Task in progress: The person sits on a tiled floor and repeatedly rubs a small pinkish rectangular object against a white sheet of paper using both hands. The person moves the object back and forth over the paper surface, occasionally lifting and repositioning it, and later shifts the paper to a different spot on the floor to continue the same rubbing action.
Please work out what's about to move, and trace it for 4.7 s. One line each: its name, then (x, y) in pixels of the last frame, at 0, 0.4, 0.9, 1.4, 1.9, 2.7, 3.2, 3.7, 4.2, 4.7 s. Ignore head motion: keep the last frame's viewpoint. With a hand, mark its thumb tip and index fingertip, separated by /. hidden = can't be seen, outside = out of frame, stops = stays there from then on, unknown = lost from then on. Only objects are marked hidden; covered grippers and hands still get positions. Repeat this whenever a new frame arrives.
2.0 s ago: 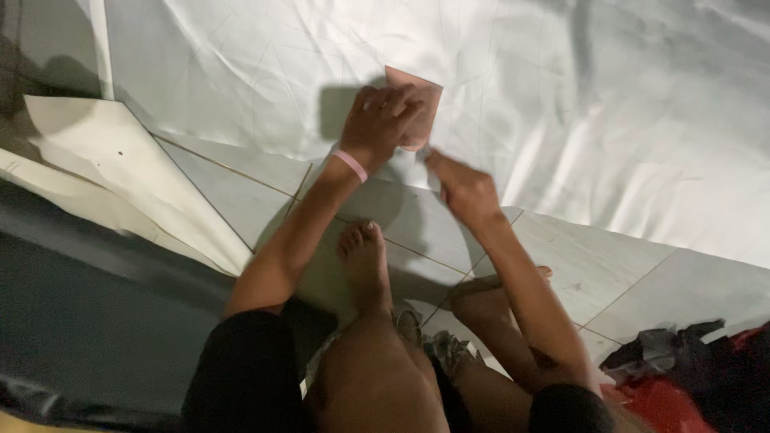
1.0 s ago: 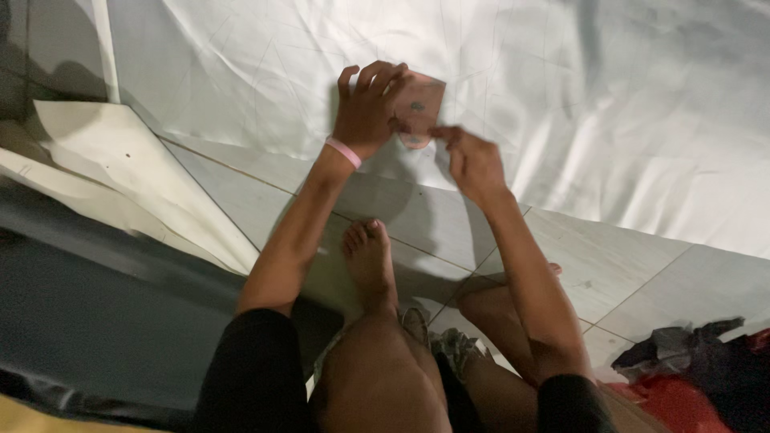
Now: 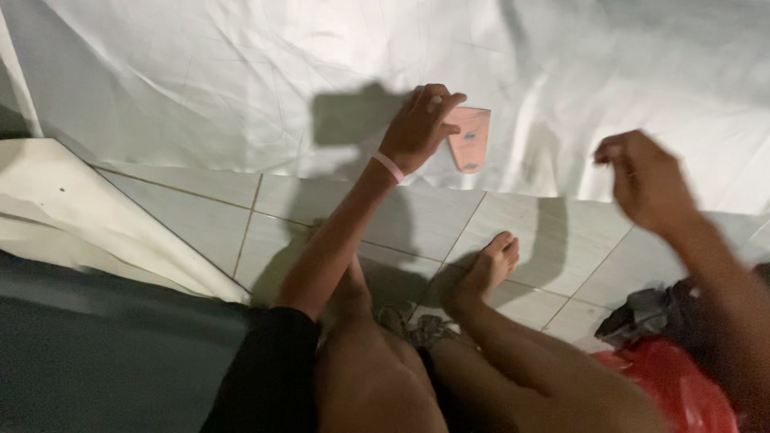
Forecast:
pink tapered template card: (468, 137) (496, 121) (493, 113) (491, 111) (489, 108) (487, 105) (471, 103) (465, 99) (473, 100) (486, 112)
thin pen: hidden hidden hidden hidden hidden hidden (557, 91) (528, 87) (499, 83) (504, 163)
left hand: (453, 129)/(456, 103) (435, 144)/(437, 126) (473, 141)/(469, 89) (469, 144)/(469, 96) (471, 142)/(464, 96) (477, 141)/(465, 94) (468, 139)/(479, 119) (463, 157)/(471, 148) (488, 129)/(481, 123) (473, 130)/(493, 116)
right hand: (606, 153)/(591, 152) (499, 162)/(523, 124) (485, 162)/(511, 128) (486, 156)/(509, 126) (487, 153)/(509, 122) (487, 147)/(506, 118) (587, 95)/(572, 83) (486, 136)/(472, 131) (519, 85)/(505, 77) (522, 165)/(512, 155)

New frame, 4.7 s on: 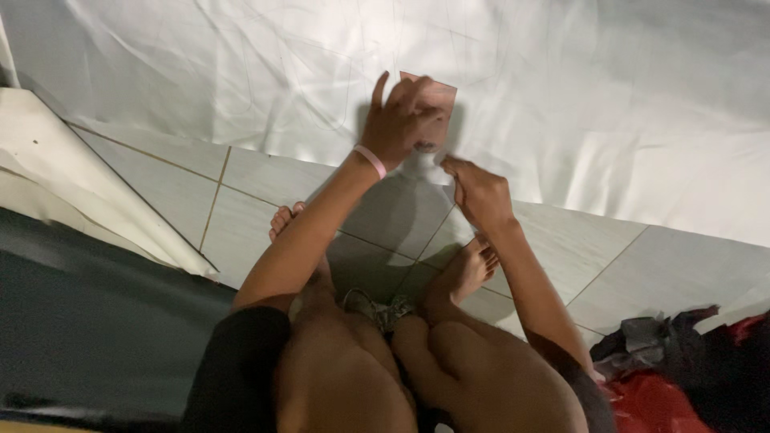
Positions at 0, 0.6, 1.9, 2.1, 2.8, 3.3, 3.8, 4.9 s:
pink tapered template card: (431, 111) (437, 111) (415, 117) (488, 152) (498, 152) (492, 159) stops
thin pen: (440, 164) (443, 148) (535, 150) (520, 168) hidden hidden hidden hidden
left hand: (418, 128)/(438, 115) (421, 131)/(437, 107) (411, 104)/(389, 97) (471, 195)/(457, 174) (398, 195)/(420, 171) (470, 179)/(478, 155) (469, 184)/(477, 159) (474, 185)/(472, 164)
right hand: (459, 167)/(448, 156) (477, 163)/(460, 156) (562, 154)/(546, 151) (531, 177)/(526, 169) (490, 188)/(515, 153) (494, 193)/(513, 165) stops

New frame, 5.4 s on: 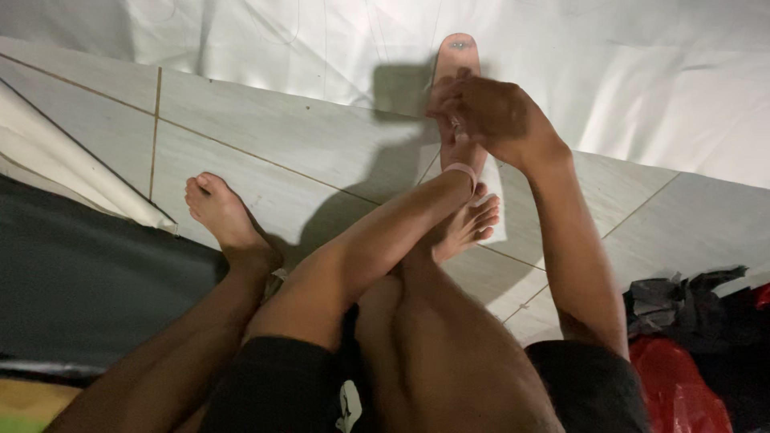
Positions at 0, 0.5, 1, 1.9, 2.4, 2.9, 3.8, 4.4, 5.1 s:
pink tapered template card: (457, 70) (457, 76) (464, 87) (464, 77) (460, 76) (458, 77) (391, 14) (503, 44) (502, 44)
thin pen: hidden hidden (486, 143) (479, 104) (468, 86) (466, 84) (591, 80) hidden hidden
left hand: (440, 117)/(459, 97) (438, 119)/(485, 102) (430, 103)/(460, 90) (439, 90)/(443, 88) (430, 90)/(428, 99) (430, 85)/(431, 93) (397, 9)/outside (460, 82)/(470, 33) (456, 84)/(472, 29)
right hand: (466, 115)/(455, 110) (475, 81)/(459, 69) (503, 156)/(495, 150) (508, 122)/(498, 120) (507, 98)/(490, 88) (500, 78)/(482, 76) (633, 63)/(605, 68) (498, 106)/(528, 64) (491, 100)/(524, 65)

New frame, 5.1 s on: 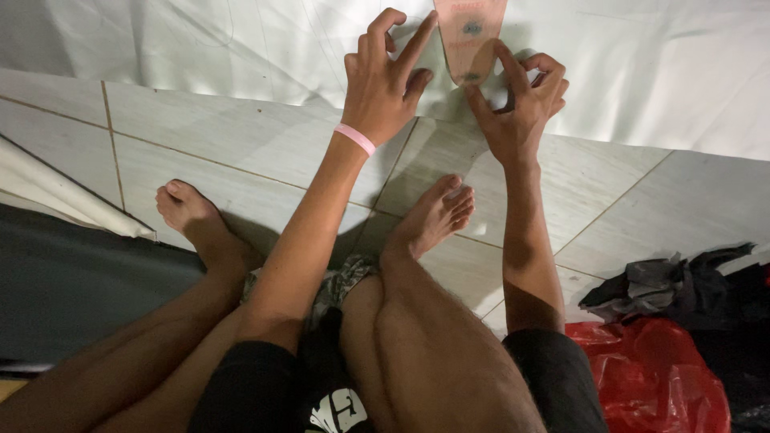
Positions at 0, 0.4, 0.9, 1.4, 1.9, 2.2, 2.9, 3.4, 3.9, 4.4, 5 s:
pink tapered template card: (470, 30) (469, 29) (473, 23) (461, 24) (465, 27) (468, 22) (484, 42) (486, 42) (486, 38) (488, 78) (495, 77)
thin pen: hidden hidden hidden hidden (493, 1) (516, 8) (507, 78) (493, 80) (492, 40) hidden hidden
left hand: (427, 76)/(434, 17) (435, 74)/(429, 15) (474, 78)/(498, 51) (468, 98)/(470, 90) (488, 67)/(480, 46) (489, 57)/(475, 49) (467, 64)/(473, 37) (472, 92)/outside (469, 91)/outside (502, 52)/(466, 39) (407, 19)/outside
right hand: (466, 90)/(497, 51) (464, 89)/(495, 49) (503, 62)/(494, 46) (469, 52)/(470, 54) (531, 17)/(519, 21) (561, 28)/(533, 18) (521, 96)/(512, 92) (524, 79)/(505, 81) (538, 56)/(517, 44) (598, 143)/(601, 133) (475, 126)/(524, 69)

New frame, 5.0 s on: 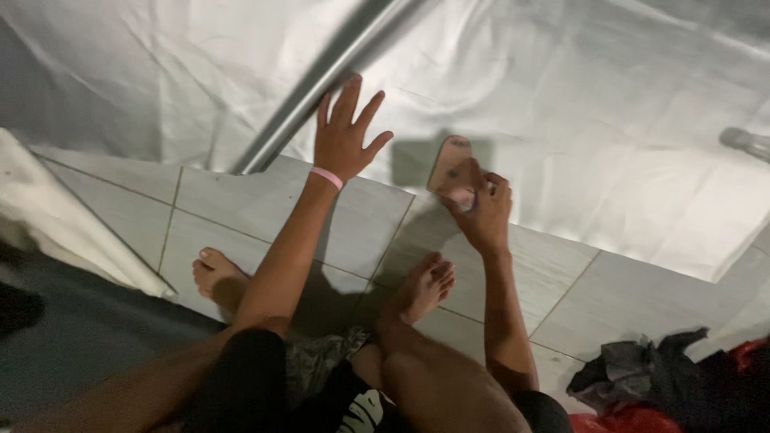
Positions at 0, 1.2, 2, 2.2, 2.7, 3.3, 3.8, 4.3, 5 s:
pink tapered template card: (452, 168) (441, 174) (452, 174) (452, 174) (452, 174) (452, 174) (452, 174) (433, 148) (432, 148)
plastic bottle with green cap and yellow label: (751, 143) (751, 143) (751, 143) outside outside (695, 350) stops
left hand: (388, 133)/(378, 101) (416, 195)/(420, 172) (425, 189)/(425, 169) (421, 189)/(422, 171) (412, 183)/(410, 169) (415, 181)/(413, 166) (405, 156)/(403, 143) (411, 167)/(412, 147) (415, 174)/(414, 151)
right hand: (444, 203)/(473, 163) (451, 206)/(465, 183) (662, 206)/(688, 179) (694, 228)/(722, 197) outside (690, 388)/(682, 388) (465, 205)/(487, 177) (445, 187)/(457, 159) (445, 185)/(455, 157)

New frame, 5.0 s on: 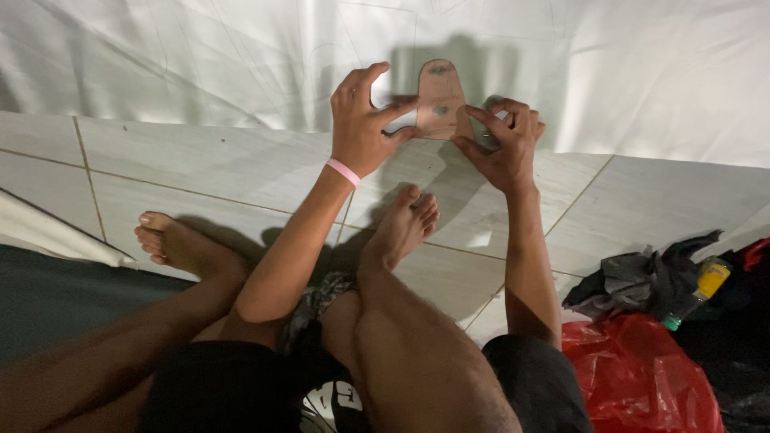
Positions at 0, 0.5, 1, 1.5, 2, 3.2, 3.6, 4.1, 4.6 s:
thin pen: hidden (489, 65) (480, 72) (472, 80) (464, 87) (437, 151) (485, 146) (452, 118) (450, 118)
left hand: (420, 135)/(418, 108) (429, 137)/(448, 113) (427, 142)/(448, 123) (429, 147)/(456, 134) (446, 144)/(461, 123) (429, 125)/(443, 122) (430, 122)/(444, 119) (421, 129)/(433, 129) (427, 128)/(431, 131)
right hand: (453, 145)/(467, 112) (509, 88)/(504, 62) (449, 148)/(432, 141) (445, 140)/(432, 139) (493, 110)/(477, 95) (464, 169)/(454, 161) (503, 158)/(495, 150) (476, 128)/(468, 125) (476, 122)/(464, 119)

